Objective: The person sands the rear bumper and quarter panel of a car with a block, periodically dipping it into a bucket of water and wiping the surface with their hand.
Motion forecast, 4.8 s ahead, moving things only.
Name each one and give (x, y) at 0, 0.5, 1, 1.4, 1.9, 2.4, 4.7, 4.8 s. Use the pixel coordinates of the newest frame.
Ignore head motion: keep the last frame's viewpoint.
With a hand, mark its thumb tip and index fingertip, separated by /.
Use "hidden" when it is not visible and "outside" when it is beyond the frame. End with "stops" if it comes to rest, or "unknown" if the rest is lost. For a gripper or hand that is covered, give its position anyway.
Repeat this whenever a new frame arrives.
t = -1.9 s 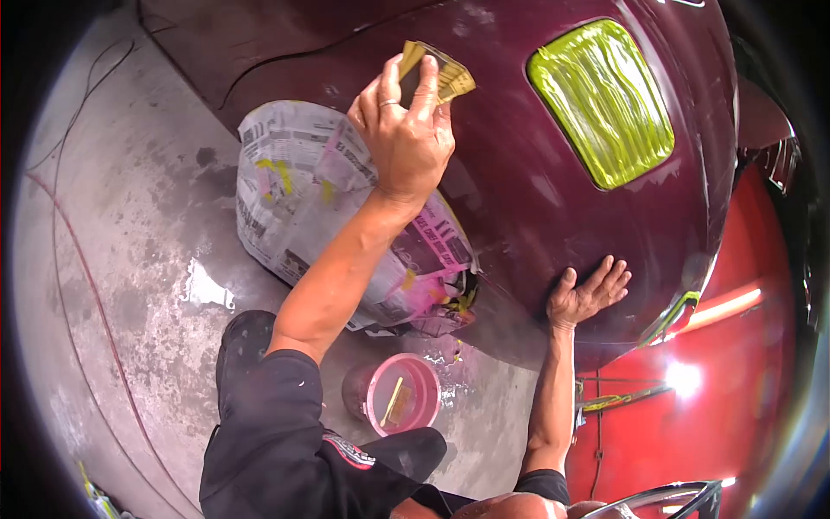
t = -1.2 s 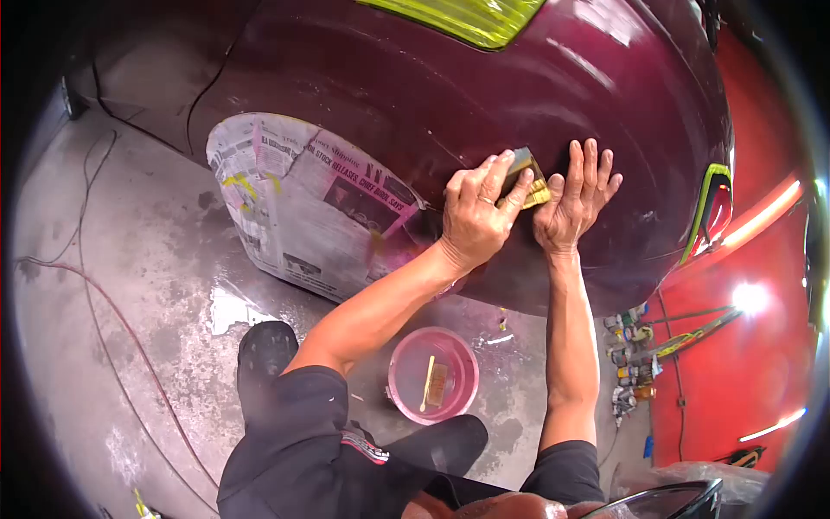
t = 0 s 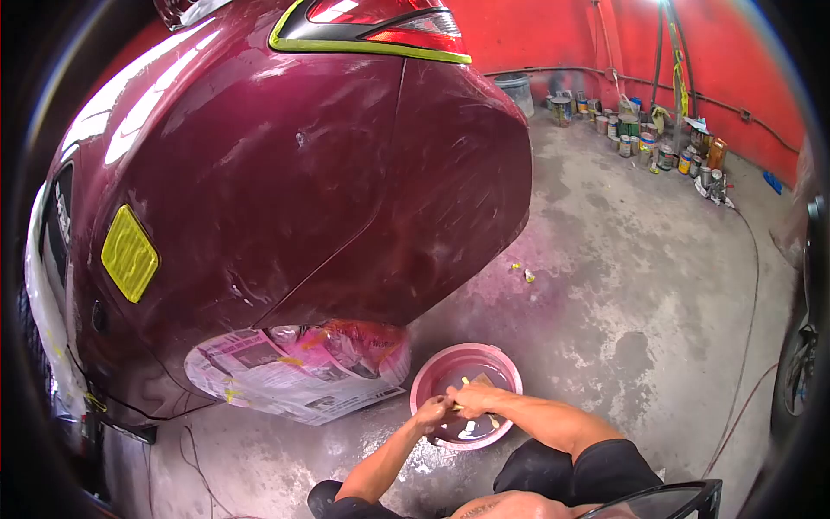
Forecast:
yellow sanding block with grey sandpaper: (459, 401) (474, 381) (469, 386) (463, 391) (465, 390) (468, 394) (471, 283) (475, 281)
left hand: (450, 390)/(457, 395) (461, 416)/(461, 415) (449, 141)/(435, 94) (428, 247)/(427, 211) (449, 379)/(437, 351) (440, 373)/(432, 349) (437, 372)/(436, 356) (436, 375)/(438, 359)
right hand: (462, 410)/(454, 394) (475, 392)/(477, 377) (476, 392)/(474, 386) (472, 394)/(475, 389) (473, 390)/(473, 386) (467, 403)/(464, 390) (455, 284)/(471, 285) (460, 281)/(474, 282)

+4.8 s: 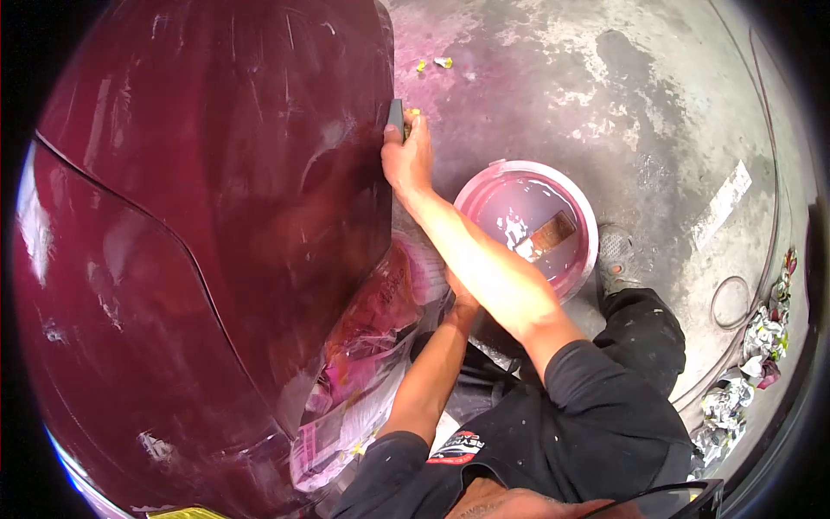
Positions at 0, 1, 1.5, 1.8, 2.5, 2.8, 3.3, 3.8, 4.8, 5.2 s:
yellow sanding block with grey sandpaper: (401, 121) (392, 74) (389, 171) (397, 172) (387, 173) (398, 163) (403, 115) (384, 186) (370, 96) (358, 216)
left hand: (471, 247)/(455, 229) (471, 244)/(451, 226) (466, 242)/(447, 231) (476, 250)/(456, 232) (472, 246)/(451, 226) (472, 238)/(451, 223) (475, 249)/(459, 236) (464, 236)/(445, 226) (460, 241)/(442, 228) (460, 233)/(442, 220)
right hand: (385, 141)/(402, 123) (382, 108)/(391, 82) (383, 167)/(389, 135) (390, 166)/(399, 132) (381, 169)/(391, 135) (390, 154)/(404, 124) (392, 138)/(403, 115) (376, 188)/(382, 157) (357, 132)/(370, 98) (353, 221)/(357, 190)

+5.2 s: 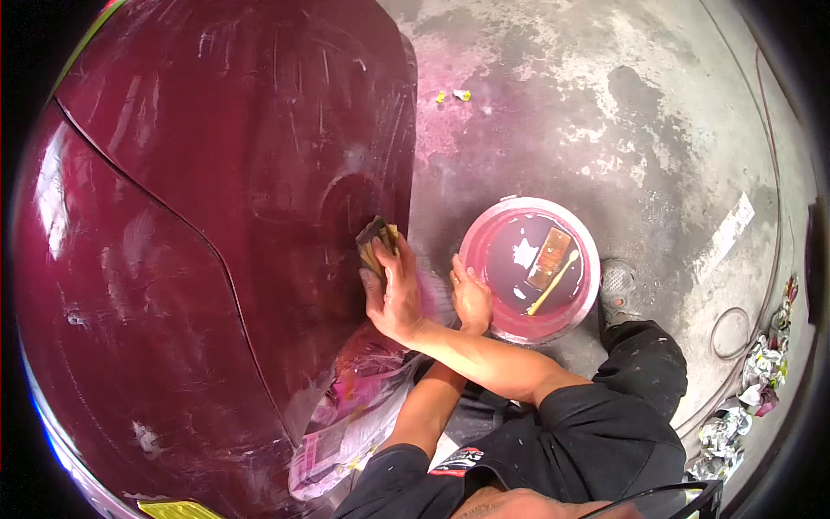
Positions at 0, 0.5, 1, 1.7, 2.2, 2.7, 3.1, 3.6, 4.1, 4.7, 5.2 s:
yellow sanding block with grey sandpaper: (377, 243) (380, 124) (362, 153) (341, 112) (323, 279) (326, 112) (282, 224) (296, 355) (305, 175) (301, 302) (303, 247)
left hand: (470, 263)/(454, 250) (479, 271)/(462, 259) (480, 268)/(463, 255) (483, 279)/(467, 265) (472, 266)/(452, 254) (480, 267)/(464, 256) (478, 265)/(464, 255) (468, 266)/(451, 257) (474, 269)/(458, 253) (482, 266)/(471, 252) (478, 269)/(460, 255)
right hand: (372, 246)/(378, 219) (369, 150)/(376, 122) (351, 184)/(354, 152) (330, 164)/(333, 131) (328, 268)/(320, 248) (317, 192)/(313, 162) (290, 249)/(276, 224) (312, 334)/(292, 333) (305, 217)/(302, 184) (310, 312)/(293, 306) (312, 300)/(297, 288)

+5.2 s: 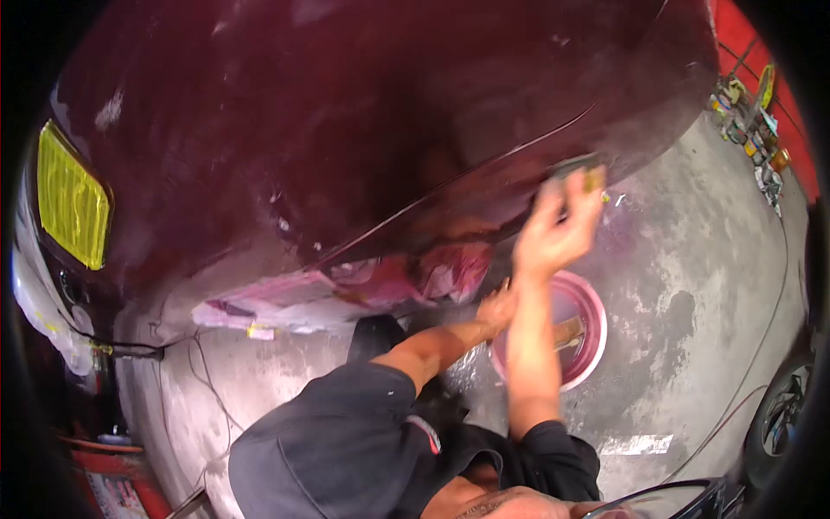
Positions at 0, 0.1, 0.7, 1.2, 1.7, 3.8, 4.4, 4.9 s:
yellow sanding block with grey sandpaper: (576, 176) (430, 231) (619, 127) (602, 154) (532, 187) (455, 244) (433, 245) (498, 242)
right hand: (516, 198)/(523, 180) (449, 228)/(449, 213) (570, 143)/(592, 121) (565, 158)/(595, 142) (513, 202)/(521, 187) (467, 253)/(473, 250) (448, 255)/(457, 253) (476, 251)/(485, 246)

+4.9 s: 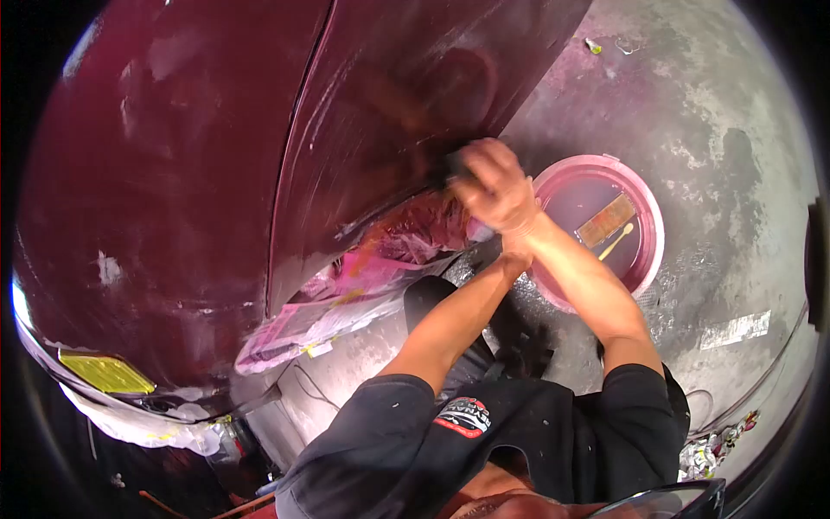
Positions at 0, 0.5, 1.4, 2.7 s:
yellow sanding block with grey sandpaper: (458, 171) (509, 125) (566, 37) (466, 104)
right hand: (440, 193)/(440, 187) (495, 129)/(502, 114) (542, 65)/(549, 47) (460, 93)/(483, 64)

